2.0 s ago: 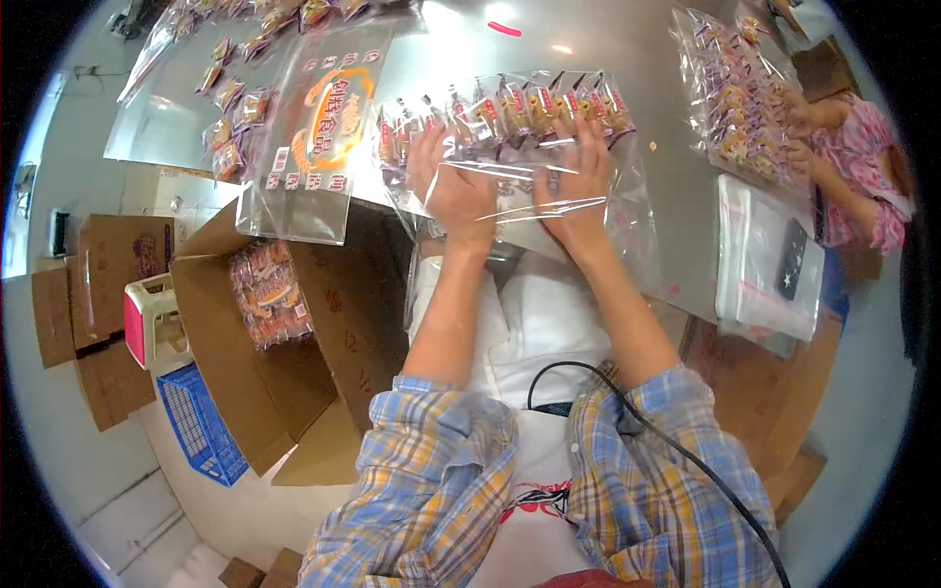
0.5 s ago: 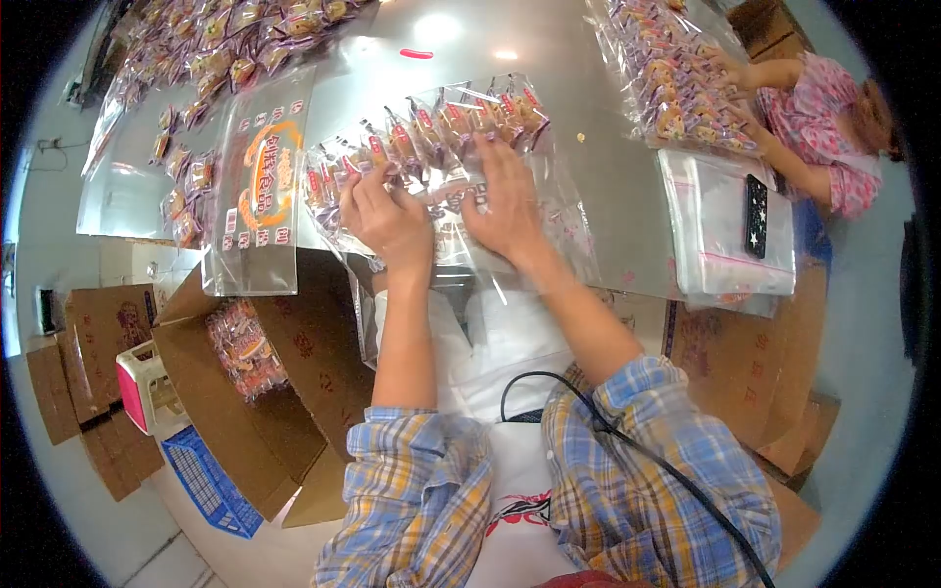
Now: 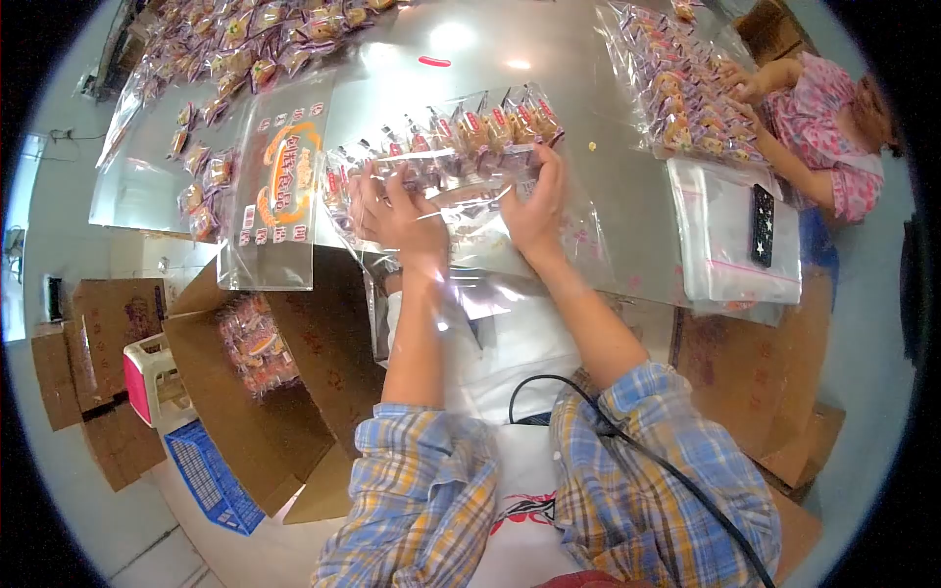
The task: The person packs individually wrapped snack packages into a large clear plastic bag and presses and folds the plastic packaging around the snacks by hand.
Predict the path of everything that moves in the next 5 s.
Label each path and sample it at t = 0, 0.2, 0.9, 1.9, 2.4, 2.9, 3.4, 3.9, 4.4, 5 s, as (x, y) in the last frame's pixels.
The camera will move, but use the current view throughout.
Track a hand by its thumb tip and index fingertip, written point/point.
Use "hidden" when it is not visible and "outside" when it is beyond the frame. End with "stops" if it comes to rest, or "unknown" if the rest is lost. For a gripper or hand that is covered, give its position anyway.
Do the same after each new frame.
large clear plastic bag with rows of snacks: (459, 188) (457, 192) (457, 192) (463, 185) (425, 195) (403, 188) (412, 188) (460, 190) (468, 195) (465, 208)
handful of wrapped snack cakes: hidden hidden hidden hidden hidden hidden outside outside (561, 32) (632, 25)
left hand: (408, 196)/(401, 164) (406, 191)/(398, 164) (418, 202)/(413, 196) (443, 212)/(429, 192) (454, 225)/(439, 194) (435, 214)/(427, 182) (447, 213)/(429, 183) (449, 216)/(431, 190) (462, 232)/(454, 230) (528, 308)/(531, 293)
right hand: (512, 179)/(534, 144) (505, 183)/(528, 135) (475, 208)/(464, 176) (342, 31)/outside (298, 41)/(276, 1) (323, 23)/outside outside outside (545, 39)/(556, 2) (616, 32)/(630, 7)

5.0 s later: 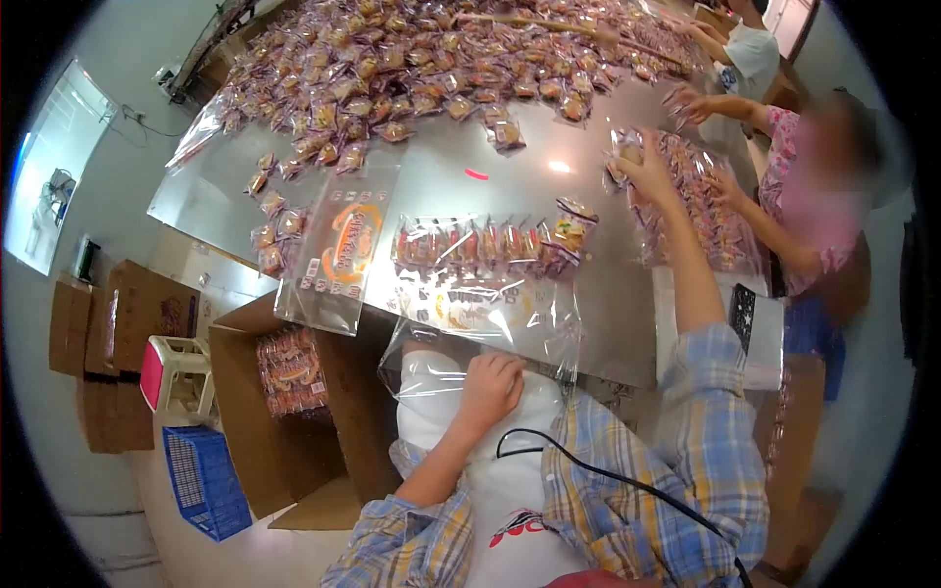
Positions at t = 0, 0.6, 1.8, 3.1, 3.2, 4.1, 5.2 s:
large clear plastic bag with rows of snacks: (482, 297) (483, 297) (492, 286) (485, 319) (480, 322) (470, 318) (491, 304)
handful of wrapped snack cakes: (626, 156) (586, 204) (626, 295) (502, 403) (520, 376) (526, 321) (504, 298)
left hand: (518, 377)/(522, 365) (500, 402)/(503, 389) (551, 331)/(536, 306) (442, 375)/(443, 365) (443, 378)/(444, 370) (473, 380)/(463, 373) (499, 407)/(506, 402)
right hand: (611, 164)/(628, 138) (590, 221)/(576, 187) (628, 322)/(624, 305) (515, 431)/(501, 417) (522, 403)/(514, 385) (520, 337)/(523, 314) (524, 313)/(509, 299)

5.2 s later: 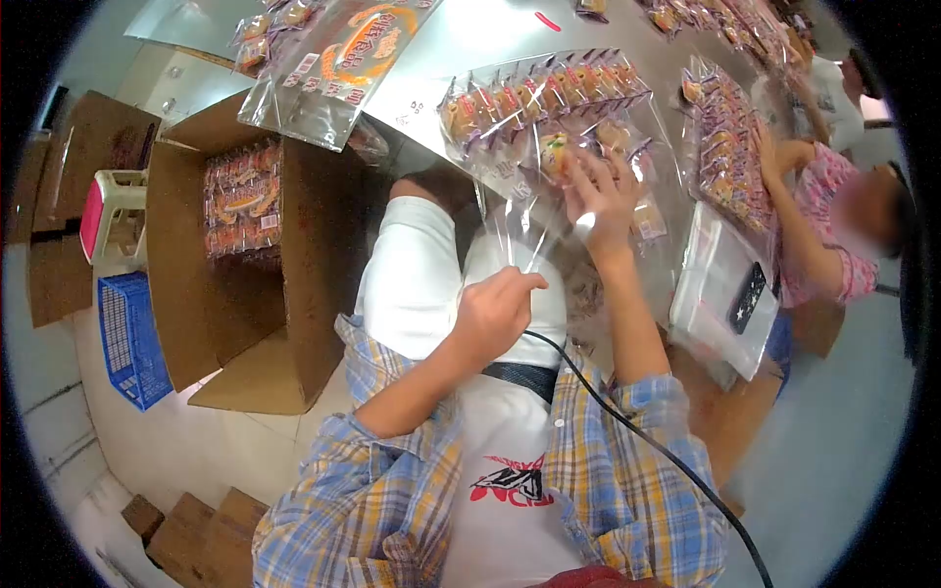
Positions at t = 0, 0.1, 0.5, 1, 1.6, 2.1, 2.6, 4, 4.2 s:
purple-edged wrapped snack cake: hidden hidden hidden (540, 184) (521, 187) (512, 180) (505, 171) (484, 187) (484, 187)
purple-edged wrapped snack cake: hidden hidden hidden hidden (573, 156) (573, 156) (573, 156) (532, 179) (519, 174)
left hand: (523, 288)/(539, 284) (526, 283)/(541, 283) (547, 296)/(558, 294) (539, 281)/(544, 267) (541, 284)/(552, 275) (538, 291)/(549, 284) stops
right hand: (574, 183)/(567, 158) (570, 195)/(558, 173) (561, 195)/(559, 142) (565, 168)/(560, 151) (549, 217)/(552, 190) (538, 205)/(539, 168) (501, 191)/(530, 138) (528, 192)/(555, 160) (515, 198)/(538, 157)

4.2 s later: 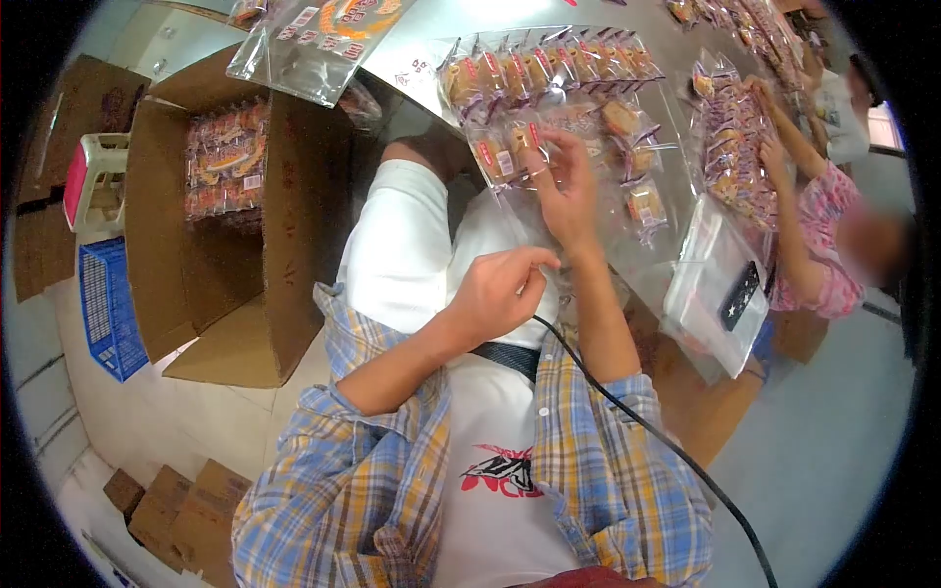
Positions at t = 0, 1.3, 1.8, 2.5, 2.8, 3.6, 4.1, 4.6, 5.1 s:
purple-edged wrapped snack cake: (622, 119) (619, 120) (596, 136) (547, 132) (544, 127) (544, 128) (540, 127) (544, 133) (538, 128)
left hand: (536, 268)/(550, 259) (525, 269)/(542, 262) (519, 266)/(536, 256) (484, 265)/(497, 250) (480, 260)/(492, 251) (482, 257)/(496, 249) (484, 254)/(496, 248) (474, 250)/(483, 243) (458, 251)/(469, 244)
right hand: (518, 169)/(545, 127) (598, 146)/(615, 107) (614, 141)/(614, 134) (538, 170)/(564, 118) (536, 149)/(566, 113) (534, 159)/(556, 110) (538, 161)/(560, 126) (534, 172)/(552, 126) (539, 175)/(568, 134)

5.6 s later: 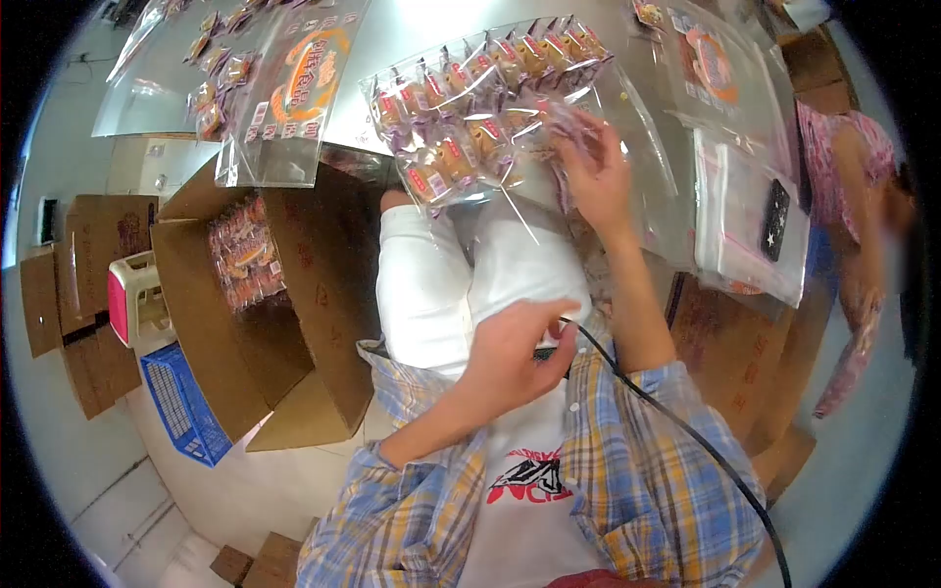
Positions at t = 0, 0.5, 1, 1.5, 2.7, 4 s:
purple-edged wrapped snack cake: (562, 129) (534, 129) (536, 123) (508, 128) (498, 123) (501, 122)
purple-edged wrapped snack cake: (602, 181) (579, 171) (573, 154) (546, 125) (539, 119) (559, 115)
left hand: (565, 332)/(572, 305) (536, 233)/(499, 177) (506, 240)/(426, 221) (492, 218)/(409, 199) (516, 155)/(505, 128) (513, 163)/(500, 129)
right hand: (557, 148)/(571, 114) (559, 175)/(582, 124) (570, 161)/(571, 116) (533, 131)/(554, 99) (528, 143)/(544, 99) (556, 132)/(580, 103)

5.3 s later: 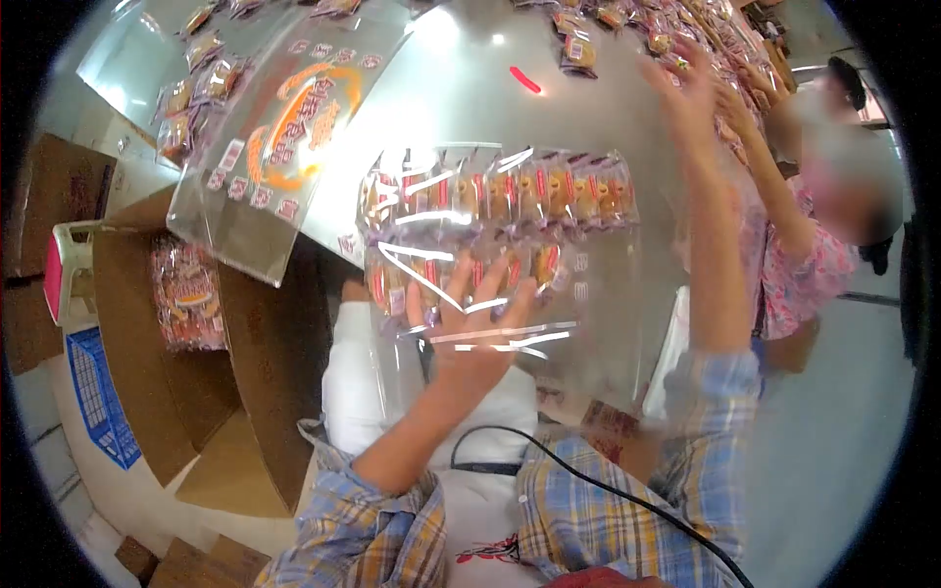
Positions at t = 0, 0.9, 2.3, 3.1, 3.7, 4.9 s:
large clear plastic bag with rows of snacks: (500, 272) (503, 265) (511, 290) (502, 269) (503, 263) (496, 281)
bunch of wrapped snack cakes: (578, 47) outside (571, 375) (566, 345) (559, 315) (538, 369)
left hand: (518, 305)/(522, 291) (512, 325)/(531, 302) (519, 309)/(534, 297) (553, 334)/(560, 317) (535, 335)/(554, 313) (549, 304)/(553, 270)
right hand: (638, 57)/(675, 34) (521, 2)/outside (613, 359)/(573, 338) (594, 319)/(570, 307) (564, 278)/(560, 268) (508, 396)/(554, 308)

